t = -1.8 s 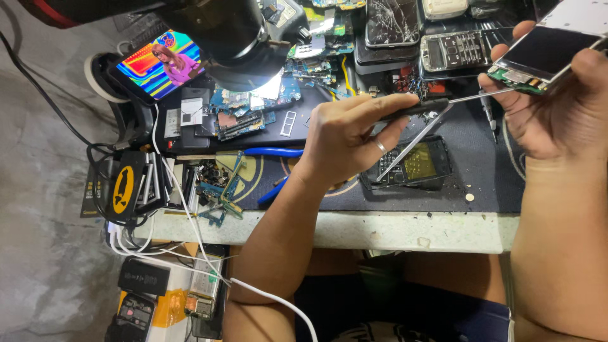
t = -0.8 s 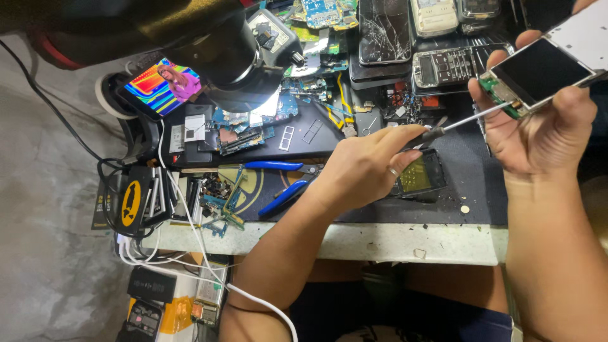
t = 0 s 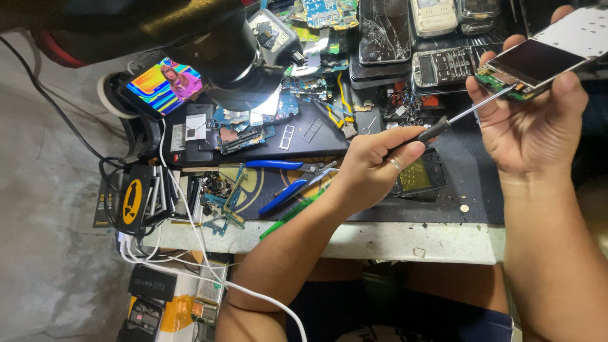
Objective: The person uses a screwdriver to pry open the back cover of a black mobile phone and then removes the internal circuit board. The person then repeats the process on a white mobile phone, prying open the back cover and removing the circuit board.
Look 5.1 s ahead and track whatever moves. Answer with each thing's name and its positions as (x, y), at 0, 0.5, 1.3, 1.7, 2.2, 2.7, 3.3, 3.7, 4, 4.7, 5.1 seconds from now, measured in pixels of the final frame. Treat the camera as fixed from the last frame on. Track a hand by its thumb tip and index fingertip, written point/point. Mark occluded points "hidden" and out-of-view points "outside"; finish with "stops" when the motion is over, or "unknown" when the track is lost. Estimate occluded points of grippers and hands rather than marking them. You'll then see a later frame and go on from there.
black-handled screwdriver: (435, 129) (404, 106) (428, 145) (383, 109) (427, 148) (432, 174) (341, 103) (350, 102) (370, 105) (422, 198) (430, 204)
phone body with green circuit board and white keypad sheet: (549, 52) (514, 68) (510, 66) (515, 67) (514, 66) (513, 67) (475, 98) (474, 102) (469, 106) (468, 101) (473, 98)
small metal-framed LCD screen: (535, 61) (408, 145) (408, 145) (408, 145) (414, 141) (409, 136) (409, 125) (411, 126) (406, 136) (401, 125) (407, 122)
left hand: (422, 148)/(429, 133) (395, 131)/(400, 120) (397, 160)/(404, 147) (384, 128)/(370, 121) (400, 153)/(399, 145) (405, 158)/(403, 157) (379, 118)/(359, 127) (388, 121)/(380, 126) (402, 134)/(378, 136) (390, 155)/(381, 174) (389, 150)/(391, 175)
right hand: (561, 83)/(556, 37) (512, 91)/(513, 43) (563, 71)/(501, 63) (549, 65)/(506, 63) (561, 60)/(508, 58) outside/(516, 49) (446, 114)/(448, 76) (437, 119)/(445, 83) (429, 119)/(438, 99) (446, 118)/(450, 88) (438, 126)/(451, 85)

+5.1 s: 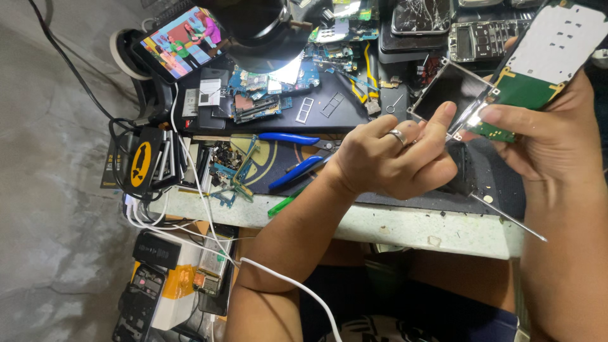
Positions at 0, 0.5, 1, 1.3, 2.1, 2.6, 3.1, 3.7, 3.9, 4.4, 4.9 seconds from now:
black-handled screwdriver: (464, 190) (394, 77) (417, 87) (419, 113) (414, 98) (407, 105) (405, 110) (431, 126) (431, 115) (427, 115) (431, 98)
phone body with green circuit board and white keypad sheet: (532, 76) (532, 73) (510, 67) (494, 109) (483, 112) (486, 115) (469, 124) (516, 100) (513, 98) (525, 93) (485, 95)
small metal-framed LCD screen: (451, 97) (454, 88) (434, 124) (402, 143) (411, 145) (398, 148) (392, 149) (414, 164) (410, 159) (409, 158) (411, 163)
left hand: (425, 128)/(423, 156) (417, 91)/(408, 85) (416, 116)/(425, 112) (393, 134)/(399, 126) (399, 135)/(401, 125) (390, 136)/(392, 120) (384, 137)/(386, 122) (409, 148)/(409, 133) (410, 139)/(406, 123) (413, 135)/(404, 116) (443, 133)/(417, 113)
right hand: (484, 106)/(506, 59) (483, 97)/(501, 52) (524, 72)/(522, 39) (504, 90)/(492, 86) (494, 90)/(476, 86) (496, 94)/(481, 92) (479, 108)/(469, 103) (534, 79)/(520, 72) (530, 77)/(516, 71) (545, 70)/(533, 65) (525, 66)/(495, 56)

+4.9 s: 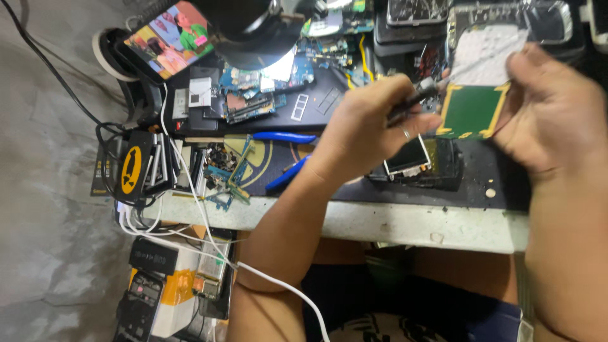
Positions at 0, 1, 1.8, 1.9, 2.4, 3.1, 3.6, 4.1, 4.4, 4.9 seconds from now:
black-handled screwdriver: (425, 89) (418, 75) (421, 76) (423, 78) (426, 81) (416, 73) (430, 74) (482, 123) (479, 126) (508, 135)
phone body with green circuit board and white keypad sheet: (480, 84) (469, 86) (471, 90) (472, 92) (476, 93) (483, 81) (506, 64) (559, 66) (561, 62) outside
left hand: (438, 125)/(411, 106) (431, 113)/(429, 108) (432, 117)/(434, 112) (435, 118)/(435, 112) (437, 120)/(439, 113) (431, 110)/(442, 95) (436, 94)/(429, 75) (463, 140)/(485, 115) (458, 144)/(480, 119) (481, 170)/(503, 134)
right hand: (520, 52)/(489, 42) (526, 48)/(483, 51) (528, 58)/(493, 57) (522, 55)/(488, 52) (529, 57)/(497, 51) (538, 44)/(499, 47) (587, 32)/(516, 31) outside/(586, 29) outside/(595, 21) outside

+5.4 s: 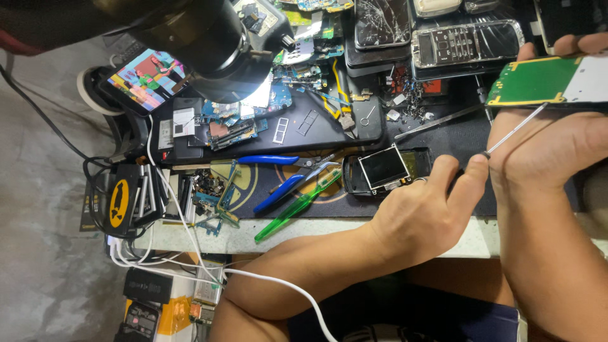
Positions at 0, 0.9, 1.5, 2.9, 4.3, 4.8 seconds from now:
black-handled screwdriver: (483, 157) (450, 148) (447, 153) (471, 168) (448, 154) (452, 161)
phone body with green circuit board and white keypad sheet: (568, 81) (583, 78) (580, 78) (582, 92) (565, 84) (555, 87)
left hand: (468, 195)/(478, 159) (435, 168)/(445, 148) (431, 173)/(448, 150) (438, 199)/(466, 165) (430, 170)/(444, 149) (428, 183)/(448, 159)
right hand: outside/(586, 65) outside/(597, 44) outside/(587, 47) outside/(602, 46) outside/(594, 45) outside/(593, 45)

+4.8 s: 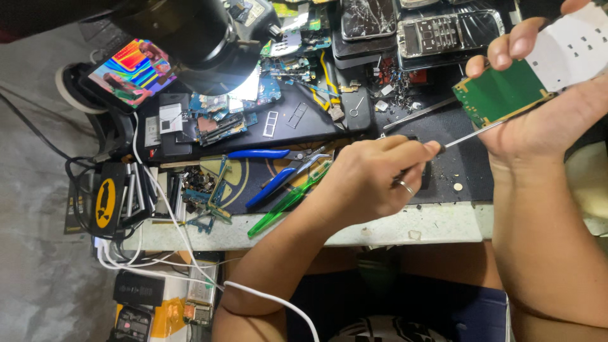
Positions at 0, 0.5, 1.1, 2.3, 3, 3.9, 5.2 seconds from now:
black-handled screwdriver: (439, 150) (448, 155) (457, 155) (463, 148) (439, 148) (450, 148) (450, 137)
phone body with green circuit board and white keypad sheet: (536, 74) (536, 73) (552, 72) (537, 75) (521, 74) (534, 74) (532, 68)
left hand: (416, 173)/(435, 149) (430, 183)/(442, 158) (456, 164)/(439, 180) (440, 174)/(457, 137) (426, 163)/(436, 146) (431, 171)/(439, 148) (437, 170)/(442, 141)
right hand: outside/(570, 32) outside/(573, 30) outside/(576, 29) outside/(566, 38) (599, 61)/(544, 37) outside/(558, 34) (596, 81)/(537, 52)

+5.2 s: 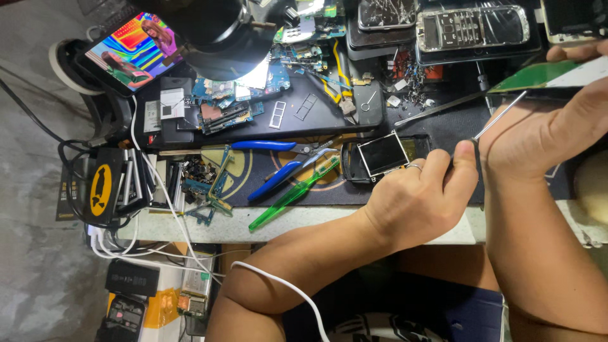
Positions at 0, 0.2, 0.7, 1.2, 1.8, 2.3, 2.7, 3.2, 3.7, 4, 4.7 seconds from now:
black-handled screwdriver: (472, 142) (472, 143) (424, 114) (430, 120) (427, 125) (383, 101) (394, 105) (375, 91) (351, 88) (391, 95) (450, 120)
phone body with green circuit board and white keypad sheet: (561, 76) (556, 80) (503, 86) (467, 100) (458, 100) (481, 97) (462, 91) (435, 87) (411, 87) (445, 104) (533, 64)
left hand: (454, 174)/(464, 145) (457, 176)/(470, 142) (442, 137)/(417, 128) (450, 146)/(420, 126) (438, 141)/(430, 105) (426, 121)/(399, 120) (429, 123)/(425, 132) (417, 125)/(416, 113) (398, 112)/(388, 111) (416, 130)/(403, 128) (440, 140)/(449, 106)
right hand: outside/(567, 60) outside/(569, 57) (591, 85)/(519, 59) (549, 110)/(473, 81) (516, 116)/(464, 74) (564, 90)/(485, 65) (471, 120)/(497, 65) (400, 153)/(456, 110) (458, 123)/(465, 75) (507, 63)/(441, 79) outside/(518, 54)

